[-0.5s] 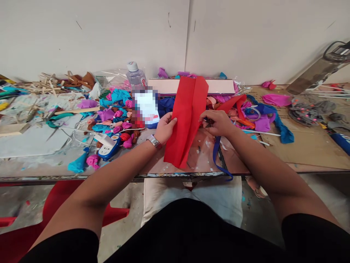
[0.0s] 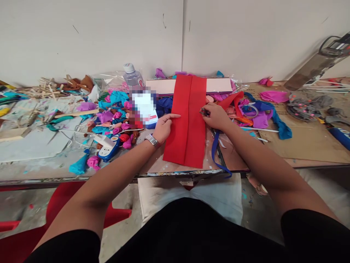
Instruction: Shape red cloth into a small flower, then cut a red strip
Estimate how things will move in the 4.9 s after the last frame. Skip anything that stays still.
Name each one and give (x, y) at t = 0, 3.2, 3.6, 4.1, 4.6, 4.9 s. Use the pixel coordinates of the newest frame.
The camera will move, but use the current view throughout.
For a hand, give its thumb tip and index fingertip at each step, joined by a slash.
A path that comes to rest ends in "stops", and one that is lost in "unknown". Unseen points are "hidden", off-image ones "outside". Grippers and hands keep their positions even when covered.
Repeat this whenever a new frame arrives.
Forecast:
wide red cloth sheet: (187, 121) (191, 108) (189, 107) (194, 110) stops
pink thread snips: hidden (217, 81) (211, 100) (222, 118) (218, 169) (207, 174)
left hand: (173, 123)/(179, 118) (183, 127)/(183, 115) (181, 124)/(179, 110) (186, 129)/(187, 120) (190, 134)/(191, 126) (190, 135)/(191, 124)
right hand: (203, 116)/(201, 115) (206, 90)/(210, 88) (201, 108)/(206, 107) (215, 107)/(217, 107) (212, 159)/(207, 159) (204, 169)/(197, 161)

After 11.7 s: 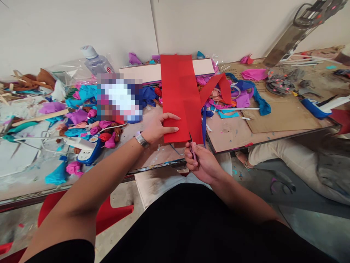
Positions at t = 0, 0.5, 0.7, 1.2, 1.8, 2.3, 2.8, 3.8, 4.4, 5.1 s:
wide red cloth sheet: (181, 99) (181, 99) (181, 100) (182, 102) (183, 102) (182, 103) (183, 104) (183, 106) stops
left hand: (179, 130)/(178, 120) (178, 129)/(178, 120) (178, 128)/(178, 120) (178, 128)/(177, 124) (179, 128)/(177, 124) (179, 128)/(177, 124) (179, 128)/(177, 127) (180, 127)/(177, 127) (179, 127)/(177, 127) (180, 130)/(178, 130)
right hand: (189, 141)/(188, 146) (192, 141)/(184, 148) (191, 143)/(184, 148) (195, 143)/(186, 150) (194, 143)/(187, 151) (192, 143)/(187, 151) (195, 145)/(186, 153) (194, 149)/(187, 155) (196, 149)/(188, 156) (198, 146)/(193, 159)

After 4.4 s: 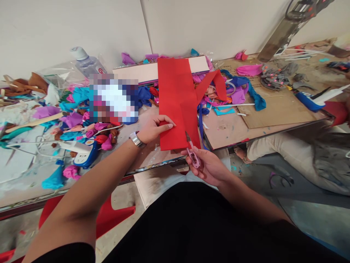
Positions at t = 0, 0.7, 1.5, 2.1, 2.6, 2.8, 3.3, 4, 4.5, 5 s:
left hand: (175, 125)/(173, 126) (176, 129)/(174, 129) (177, 130)/(175, 129) (178, 132)/(176, 130) stops
right hand: (191, 146)/(184, 154) (193, 144)/(189, 157) (191, 149)/(189, 159) (194, 150)/(191, 160) (193, 148)/(192, 157) stops

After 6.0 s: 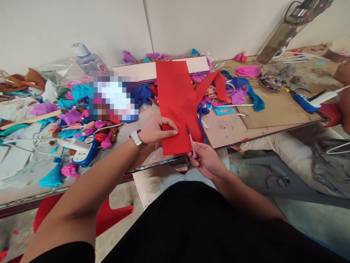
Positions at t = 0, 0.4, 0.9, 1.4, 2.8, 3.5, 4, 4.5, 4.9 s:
left hand: (180, 134)/(176, 132) (179, 134)/(176, 132) (180, 135)/(177, 133) (179, 134)/(176, 133) (177, 127)/(176, 127) (177, 126)/(175, 127) (174, 123)/(174, 115) (174, 124)/(174, 118) (175, 125)/(174, 119)

